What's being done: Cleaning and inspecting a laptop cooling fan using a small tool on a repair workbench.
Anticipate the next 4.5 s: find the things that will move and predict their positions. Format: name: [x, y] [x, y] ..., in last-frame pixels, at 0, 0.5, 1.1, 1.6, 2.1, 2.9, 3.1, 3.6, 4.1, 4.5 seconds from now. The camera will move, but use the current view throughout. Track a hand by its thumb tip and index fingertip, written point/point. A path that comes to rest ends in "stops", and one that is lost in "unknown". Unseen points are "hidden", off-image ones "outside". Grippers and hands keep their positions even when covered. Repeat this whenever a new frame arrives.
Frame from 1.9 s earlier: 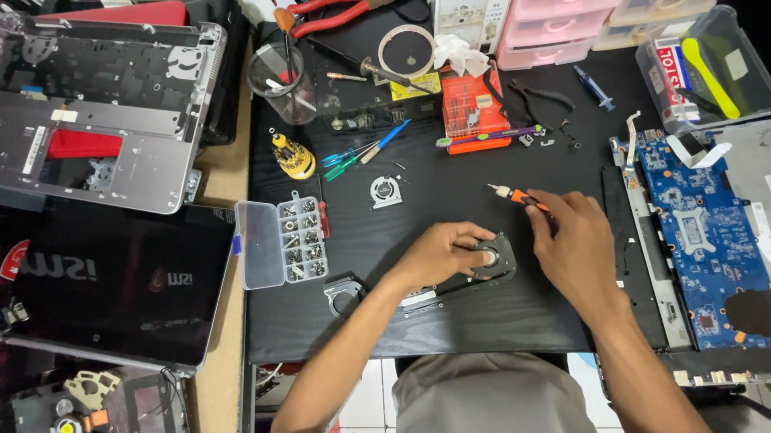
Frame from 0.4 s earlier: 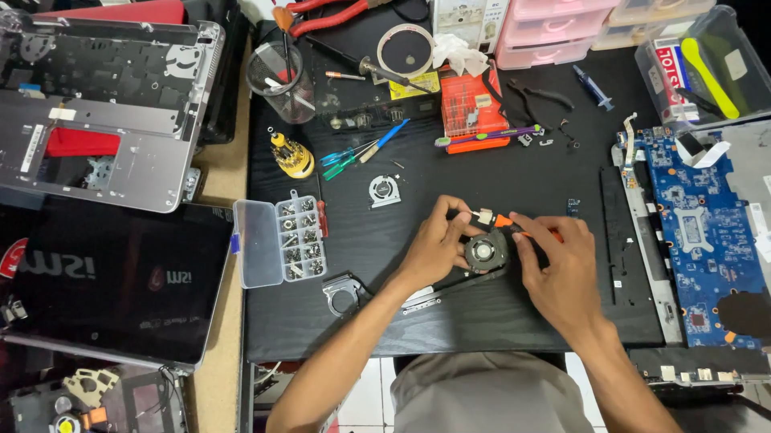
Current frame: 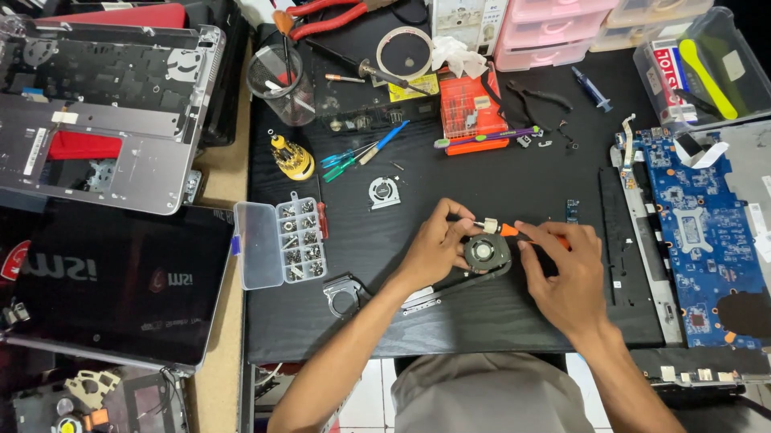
orange and black screwdriver: [528, 235] [530, 239] [529, 241] [545, 243] [548, 239] [549, 241] [547, 245] stops
left hand: [470, 221]/[472, 219] [472, 224]/[475, 223] [470, 224]/[472, 223] [482, 228]/[478, 231] [481, 232]/[481, 232] [483, 231]/[486, 231] stops
right hand: [524, 241]/[517, 227] [529, 244]/[524, 231] [530, 244]/[524, 234] [543, 247]/[539, 236] [543, 243]/[542, 232] [541, 240]/[545, 234] [539, 241]/[542, 234] [535, 243]/[538, 235] stops

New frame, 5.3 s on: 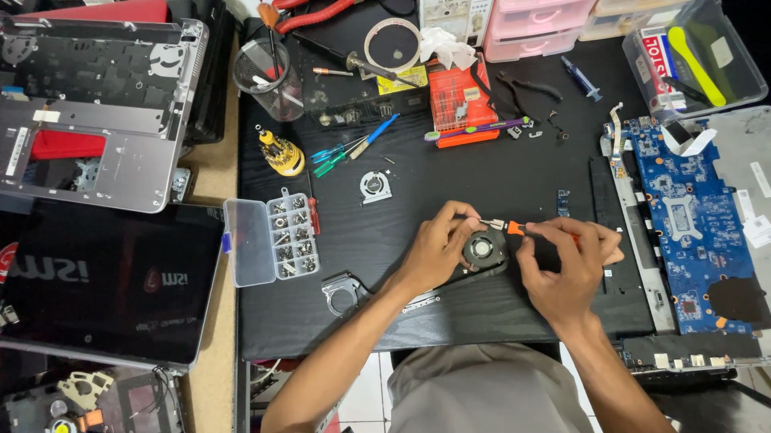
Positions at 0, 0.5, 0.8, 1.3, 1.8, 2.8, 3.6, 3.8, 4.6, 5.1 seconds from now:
orange and black screwdriver: [535, 232] [548, 232] [567, 243] [541, 244] [544, 238] [537, 236] [530, 238] [528, 240] [524, 229] [510, 229]
left hand: [476, 223]/[477, 221] [474, 240]/[473, 216] [487, 256]/[467, 220] [485, 257]/[468, 225] [481, 254]/[468, 224] [481, 253]/[467, 225] [482, 252]/[467, 225] [484, 250]/[463, 229] stops
right hand: [531, 231]/[531, 226] [536, 235]/[543, 225] [557, 246]/[572, 236] [532, 245]/[539, 244] [538, 238]/[545, 231] [532, 236]/[538, 229] [516, 236]/[534, 229] [513, 243]/[546, 223] [574, 258]/[522, 234] [534, 234]/[538, 241]

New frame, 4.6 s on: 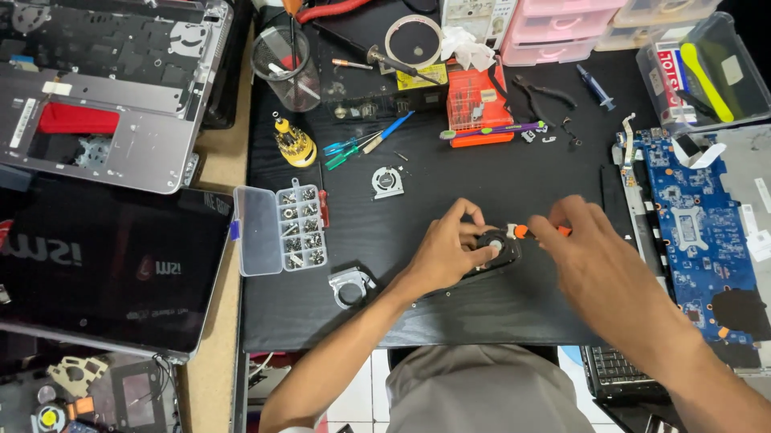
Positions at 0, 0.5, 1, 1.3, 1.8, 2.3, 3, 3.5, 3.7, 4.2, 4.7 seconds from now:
orange and black screwdriver: [540, 231] [524, 230] [521, 231] [517, 232] [518, 234] [520, 235] [514, 236] [509, 234] [522, 232] [518, 233] [512, 236]
left hand: [497, 250]/[476, 230] [497, 249]/[477, 230] [497, 252]/[475, 231] [498, 252]/[477, 230] [499, 250]/[478, 232] [500, 252]/[479, 235] [498, 251]/[477, 233] [487, 254]/[481, 232] [484, 255]/[480, 234] [485, 264]/[479, 235] [486, 265]/[479, 237]
right hand: [588, 261]/[538, 235] [549, 236]/[552, 243] [563, 234]/[549, 237] [559, 239]/[544, 243] [578, 276]/[530, 232] [561, 244]/[552, 259] [577, 275]/[537, 248] [563, 251]/[535, 249] [529, 237]/[553, 253] [565, 243]/[548, 254] [588, 277]/[535, 244]

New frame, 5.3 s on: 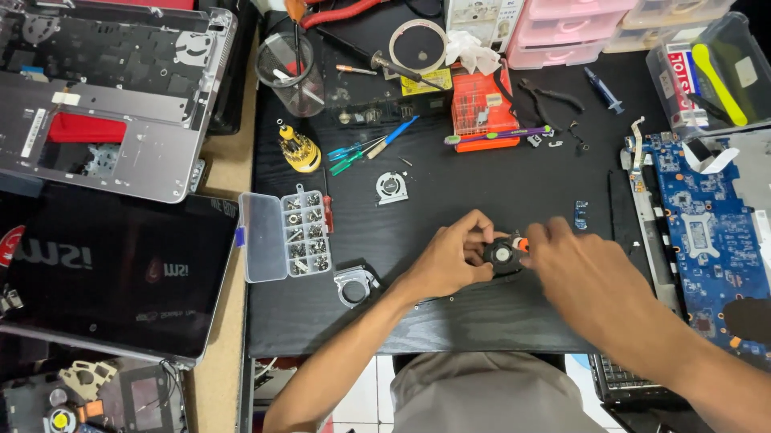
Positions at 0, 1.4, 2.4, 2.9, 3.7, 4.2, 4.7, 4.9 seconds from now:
orange and black screwdriver: [523, 244] [580, 243] [548, 268] [547, 266] [535, 270] stops
left hand: [490, 272]/[485, 244] [498, 267]/[503, 241] [489, 229]/[495, 237] [493, 232]/[498, 240] [492, 230]/[492, 241] stops
right hand: [529, 261]/[544, 254] [571, 246]/[596, 248] [540, 274]/[544, 262] [537, 271]/[542, 259] [527, 272]/[534, 264] stops

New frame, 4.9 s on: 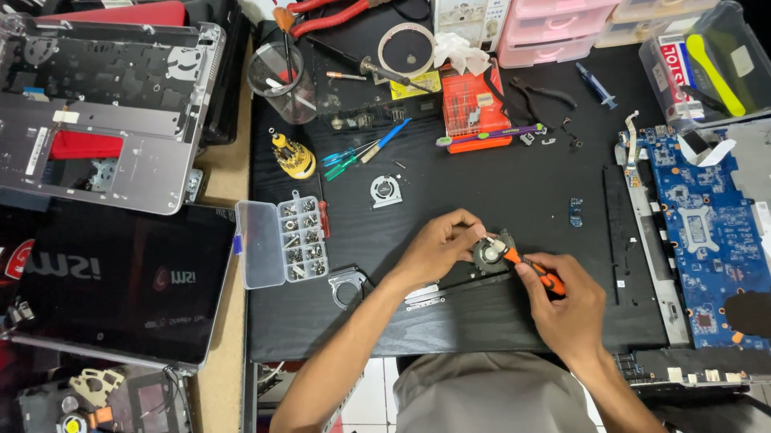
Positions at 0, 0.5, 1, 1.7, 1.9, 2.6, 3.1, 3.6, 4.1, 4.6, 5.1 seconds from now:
orange and black screwdriver: [530, 266] [544, 263] [554, 254] [560, 256] [557, 249] [542, 249] [538, 248] [536, 251] [529, 253] [501, 234] [485, 243]
left hand: [485, 228]/[484, 238] [479, 226]/[485, 227] [478, 255]/[472, 229] [480, 254]/[471, 230] [480, 254]/[472, 229] [483, 257]/[480, 226] [482, 258]/[479, 226] [481, 258]/[480, 225] [484, 257]/[481, 227] [481, 258]/[478, 226] [478, 258]/[472, 232]
right hand: [522, 267]/[528, 261] [532, 263]/[540, 253] [549, 263]/[549, 249] [566, 259]/[563, 251] [568, 249]/[560, 243] [538, 250]/[537, 242] [534, 247]/[535, 241] [531, 251]/[533, 243] [511, 248]/[516, 241] [486, 240]/[505, 215] [496, 246]/[501, 249]

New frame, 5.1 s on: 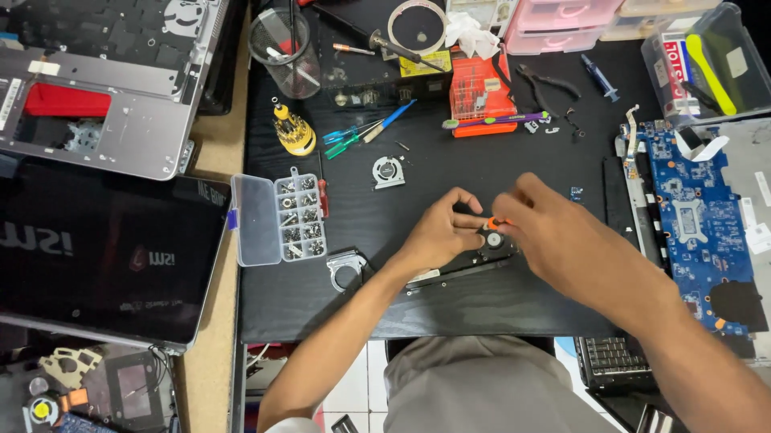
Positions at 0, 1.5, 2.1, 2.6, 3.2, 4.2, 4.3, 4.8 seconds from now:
black laptop cooling fan with heat pipe: [494, 243] [478, 258] [475, 263] [467, 269] [468, 267] [482, 260] [486, 259] [491, 257]
right hand: [506, 227]/[511, 231] [513, 208]/[515, 234] [509, 215]/[509, 229] [510, 240]/[504, 246] [510, 233]/[509, 248] [501, 221]/[506, 235] [502, 219]/[508, 236] [505, 222]/[501, 233]

